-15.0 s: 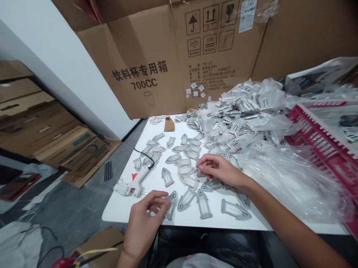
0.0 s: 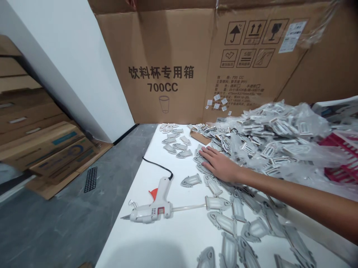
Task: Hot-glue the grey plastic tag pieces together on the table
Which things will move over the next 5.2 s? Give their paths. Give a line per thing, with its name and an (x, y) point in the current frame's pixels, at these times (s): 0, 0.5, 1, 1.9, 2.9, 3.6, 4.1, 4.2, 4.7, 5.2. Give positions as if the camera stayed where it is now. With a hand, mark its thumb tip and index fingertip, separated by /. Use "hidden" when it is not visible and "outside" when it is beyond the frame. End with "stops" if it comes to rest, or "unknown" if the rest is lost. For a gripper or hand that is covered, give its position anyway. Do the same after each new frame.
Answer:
white hot glue gun: (154, 207) (154, 207) (154, 207) (152, 210) (156, 205) (164, 223) (166, 224) (167, 223) (168, 225) (165, 230)
grey plastic tag piece: (206, 259) (208, 265) outside outside outside outside outside outside outside outside
bunch of grey plastic tag pieces: (211, 167) (217, 173) (219, 170) stops
right hand: (202, 163)/(199, 152) (210, 165)/(205, 159) (192, 215)/(185, 217) (159, 205)/(149, 208) (147, 239)/(170, 236) (157, 255)/(177, 246) (165, 246)/(174, 245) (166, 245)/(175, 244) (168, 243)/(177, 248) (166, 250)/(174, 252)

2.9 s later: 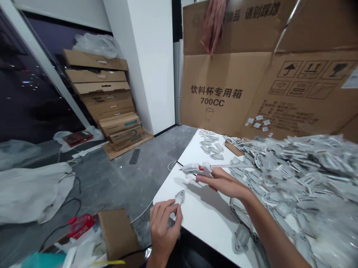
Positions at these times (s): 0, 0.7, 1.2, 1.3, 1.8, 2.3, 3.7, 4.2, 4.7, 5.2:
white hot glue gun: (199, 170) (198, 187) (198, 190) (198, 190) (199, 191) (197, 192) (212, 153) (204, 168) (204, 178) (199, 188)
grey plastic tag piece: (178, 200) (176, 199) (176, 199) (176, 200) (177, 199) (176, 199) (180, 195) (179, 195) (186, 200) (178, 201)
left hand: (177, 206)/(180, 209) (177, 207)/(181, 204) (178, 208)/(181, 205) (178, 208)/(181, 205) (177, 208)/(181, 206) (178, 206)/(181, 205) (179, 207)/(186, 199) (177, 205)/(173, 186) (180, 205)/(183, 197) (179, 204)/(180, 198)
right hand: (197, 178)/(207, 186) (196, 193)/(206, 199) (199, 195)/(203, 200) (199, 196)/(204, 200) (200, 196)/(205, 202) (200, 196)/(203, 201) (205, 161)/(213, 170) (202, 173)/(212, 181) (203, 183)/(218, 190) (200, 192)/(203, 196)

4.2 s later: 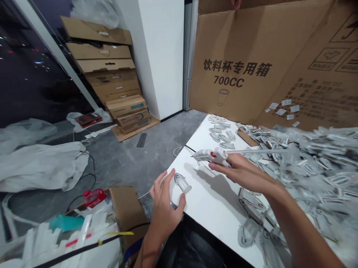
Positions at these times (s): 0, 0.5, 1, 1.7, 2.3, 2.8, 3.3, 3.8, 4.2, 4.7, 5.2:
white hot glue gun: (213, 156) (211, 168) (205, 177) (200, 183) (199, 181) (201, 178) (202, 177) (186, 161) (215, 134) (301, 119) (311, 112)
grey plastic tag piece: (182, 182) (190, 188) (181, 189) (180, 190) (180, 191) (180, 191) (180, 191) (180, 193) (180, 189) (197, 175) hidden
left hand: (180, 192)/(177, 174) (184, 193)/(187, 186) (183, 191)/(184, 186) (183, 191)/(185, 187) (183, 192)/(185, 188) (183, 192)/(184, 188) (183, 191)/(184, 188) (184, 192)/(185, 188) (183, 191)/(185, 187) (194, 181)/(199, 177) (217, 144)/(217, 141)
right hand: (211, 163)/(222, 173) (211, 174)/(227, 182) (207, 182)/(210, 187) (200, 185)/(211, 194) (201, 186)/(210, 195) (203, 185)/(207, 192) (203, 184)/(211, 193) (193, 172)/(199, 174) (206, 141)/(211, 150) (302, 114)/(279, 115) (312, 107)/(286, 110)

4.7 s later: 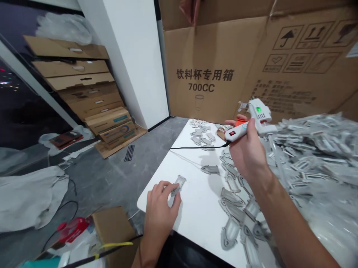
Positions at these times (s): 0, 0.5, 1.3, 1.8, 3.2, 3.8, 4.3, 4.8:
white hot glue gun: (252, 121) (259, 113) (229, 121) (224, 127) (190, 175) stops
grey plastic tag piece: (210, 170) (210, 170) (198, 183) (197, 185) (175, 188) stops
left hand: (175, 193)/(180, 187) (198, 150)/(197, 147) (189, 182)/(197, 179) (196, 188)/(197, 181) (178, 199)/(178, 200) stops
right hand: (251, 116)/(236, 119) (257, 109)/(242, 113) (222, 129)/(217, 129) (216, 134)/(213, 135) (200, 181)/(201, 186) (198, 180)/(199, 186) unknown

